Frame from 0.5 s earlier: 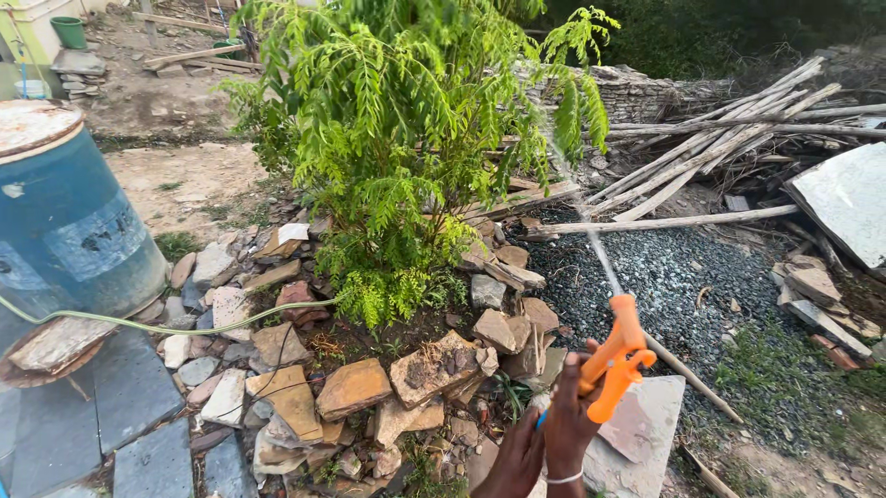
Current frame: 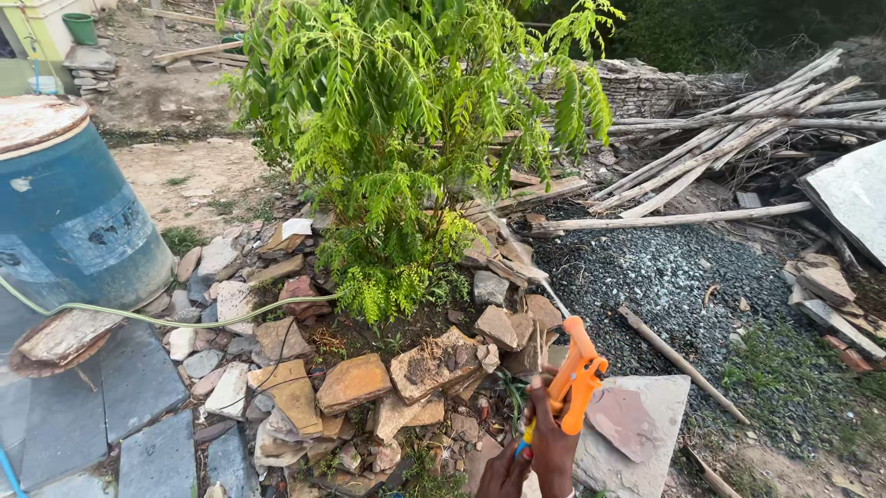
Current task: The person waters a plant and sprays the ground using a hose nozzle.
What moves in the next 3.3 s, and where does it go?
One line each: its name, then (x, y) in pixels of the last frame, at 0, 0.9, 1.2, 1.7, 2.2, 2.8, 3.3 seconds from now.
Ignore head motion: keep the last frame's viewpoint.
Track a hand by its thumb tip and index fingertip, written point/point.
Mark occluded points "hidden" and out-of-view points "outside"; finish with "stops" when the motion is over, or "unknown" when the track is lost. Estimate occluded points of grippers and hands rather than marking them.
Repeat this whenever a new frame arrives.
orange hose spray nozzle: (574, 373) (674, 329) (738, 342) (727, 336) (662, 235) (677, 15) (530, 26)
blue garden hose: (521, 450) (558, 396) (589, 401) (588, 399) (495, 450) (499, 344) (443, 334)
left hand: (524, 447)/(532, 443) (576, 385)/(571, 394) (607, 397)/(598, 404) (606, 396)/(595, 404) (567, 330)/(563, 345) (596, 156)/(596, 183) (511, 160)/(509, 189)
right hand: (539, 383)/(551, 368) (605, 361)/(590, 342) (649, 371)/(632, 351) (649, 365)/(630, 345) (603, 283)/(585, 275) (615, 57)/(599, 76) (484, 73)/(489, 86)

